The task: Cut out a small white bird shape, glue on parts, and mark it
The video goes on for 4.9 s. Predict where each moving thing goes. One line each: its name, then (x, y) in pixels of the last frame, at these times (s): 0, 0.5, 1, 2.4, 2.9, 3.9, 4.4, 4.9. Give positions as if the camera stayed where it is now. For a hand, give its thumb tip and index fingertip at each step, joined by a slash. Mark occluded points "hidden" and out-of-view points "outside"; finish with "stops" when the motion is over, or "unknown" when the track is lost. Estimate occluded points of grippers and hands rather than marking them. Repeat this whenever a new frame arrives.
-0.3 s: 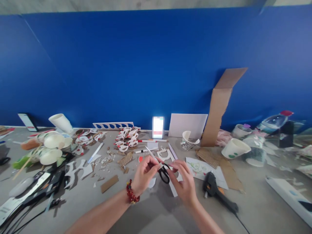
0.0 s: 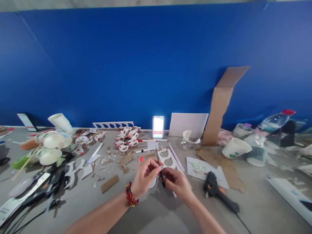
black-handled scissors: (160, 170) (163, 172) (163, 175) (163, 173) (164, 174) stops
left hand: (159, 167)/(158, 170) (154, 155)/(153, 158) (158, 158)/(155, 161) (154, 155)/(152, 156) (152, 153)/(150, 151) (155, 159)/(154, 163) (156, 159)/(156, 164) (157, 162)/(156, 167)
right hand: (162, 178)/(160, 177) (167, 181)/(164, 180) (164, 181)/(164, 182) (163, 179)/(167, 183) (162, 181)/(166, 184) (164, 181)/(167, 183) (164, 182)/(167, 183) (167, 184)/(167, 184)

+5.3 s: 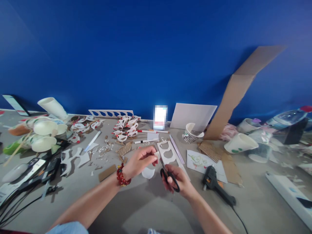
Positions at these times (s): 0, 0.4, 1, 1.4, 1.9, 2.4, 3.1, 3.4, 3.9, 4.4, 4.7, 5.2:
left hand: (157, 157)/(156, 162) (156, 157)/(155, 161) (154, 155)/(153, 157) (158, 156)/(157, 159) (156, 154)/(155, 159) (155, 153)/(154, 157) (156, 156)/(155, 159) (155, 155)/(155, 158) (154, 154)/(154, 156) (154, 152)/(154, 154) stops
right hand: (168, 178)/(166, 179) (167, 179)/(167, 178) (165, 179)/(167, 180) (165, 178)/(168, 178) (164, 177)/(167, 178) (164, 177)/(167, 179) (165, 179)/(167, 180) (165, 178)/(167, 180) (164, 178)/(167, 180) (164, 178)/(167, 180) (163, 179)/(168, 179) (163, 168)/(169, 174)

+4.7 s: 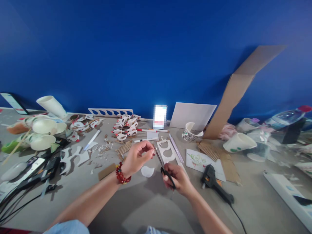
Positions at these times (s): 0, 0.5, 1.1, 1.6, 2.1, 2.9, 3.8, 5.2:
black-handled scissors: (163, 168) (165, 162) (166, 161) (165, 162) (166, 161) (169, 159) (167, 159) (172, 159)
small white paper scrap: (154, 154) (152, 157) (146, 160) (146, 160) hidden hidden (155, 163) (162, 163)
left hand: (153, 150)/(154, 153) (153, 150)/(153, 153) (142, 158)/(141, 162) (139, 165)/(140, 166) (148, 158)/(149, 160) (154, 164)/(155, 165) (153, 167)/(153, 167) (163, 165)/(159, 163)
right hand: (163, 177)/(167, 178) (162, 167)/(169, 172) (162, 165)/(167, 167) (160, 165)/(166, 168) (161, 164)/(166, 167) (164, 162)/(168, 164) (162, 163)/(165, 165) (164, 165)/(168, 160)

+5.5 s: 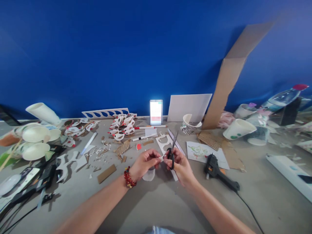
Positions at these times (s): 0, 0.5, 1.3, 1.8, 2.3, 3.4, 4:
black-handled scissors: (172, 152) (173, 152) (175, 150) (173, 151) (172, 154) (184, 154) (171, 162)
small white paper scrap: (162, 158) (162, 158) (136, 137) (98, 148) hidden hidden hidden
cut patterned paper cup: (190, 124) (190, 124) (190, 124) (190, 124) (190, 124) (160, 132) (153, 139)
left hand: (162, 159)/(159, 159) (163, 160)/(160, 158) (137, 141)/(138, 139) (94, 148)/(99, 149) (140, 139)/(143, 142) (150, 130)/(153, 125) (144, 135)/(147, 130)
right hand: (164, 159)/(169, 155) (164, 158)/(170, 155) (168, 154)/(172, 152) (167, 155)/(169, 152) (165, 161)/(169, 159) (186, 162)/(178, 152) (174, 173)/(170, 169)

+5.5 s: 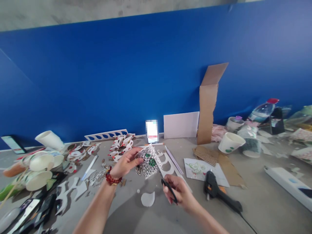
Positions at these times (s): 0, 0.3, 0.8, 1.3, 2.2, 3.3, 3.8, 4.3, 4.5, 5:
black-handled scissors: (164, 182) (164, 181) (166, 181) (166, 182) (168, 182) (167, 180) (192, 170) (180, 168) (172, 172) (174, 173)
cut patterned paper cup: (148, 162) (151, 165) (154, 169) (156, 168) (160, 169) (161, 157) (186, 144) (189, 141) stops
patterned paper strip: hidden hidden hidden hidden hidden (162, 144) (191, 134) (168, 154) (154, 170) (156, 175)
left hand: (142, 159)/(145, 150) (146, 162)/(150, 153) (150, 165)/(155, 158) (153, 164)/(156, 154) (161, 158)/(158, 162) (156, 140)/(154, 144) (187, 133)/(184, 138) (161, 148)/(161, 149) (149, 166)/(148, 166) (151, 180)/(151, 169)
right hand: (163, 186)/(168, 191) (162, 186)/(168, 189) (161, 182)/(169, 186) (161, 182)/(171, 186) (163, 183)/(172, 186) (163, 181)/(172, 186) (184, 168)/(185, 167) (173, 171)/(174, 169) (164, 177)/(164, 175) (164, 178)/(167, 176)

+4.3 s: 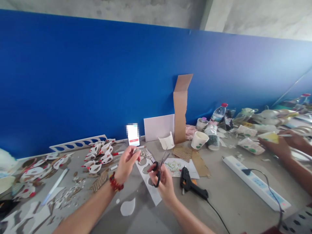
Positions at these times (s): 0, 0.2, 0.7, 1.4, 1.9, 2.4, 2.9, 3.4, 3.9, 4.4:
black-handled scissors: (158, 168) (150, 174) (152, 174) (148, 176) (148, 176) (148, 177) (150, 175) (148, 177) (147, 179) (145, 180)
patterned paper strip: (147, 156) (133, 175) (135, 180) (136, 188) (136, 189) (135, 194) (137, 192) (136, 192) (134, 191) (132, 185)
left hand: (140, 151)/(140, 153) (128, 171)/(127, 172) (129, 186)/(129, 174) (136, 186)/(135, 189) (134, 187)/(131, 192) (136, 187)/(132, 196) (138, 190)/(135, 195) (136, 187)/(134, 192) (137, 190)/(136, 192) (134, 185)/(133, 188)
right hand: (151, 172)/(152, 171) (143, 181)/(144, 178) (142, 181)/(146, 179) (140, 183)/(144, 184) (139, 183)/(143, 184) (139, 187)/(144, 184) (142, 182)/(146, 183) (139, 186)/(144, 185) (138, 188)/(143, 186) (137, 187)/(142, 188)

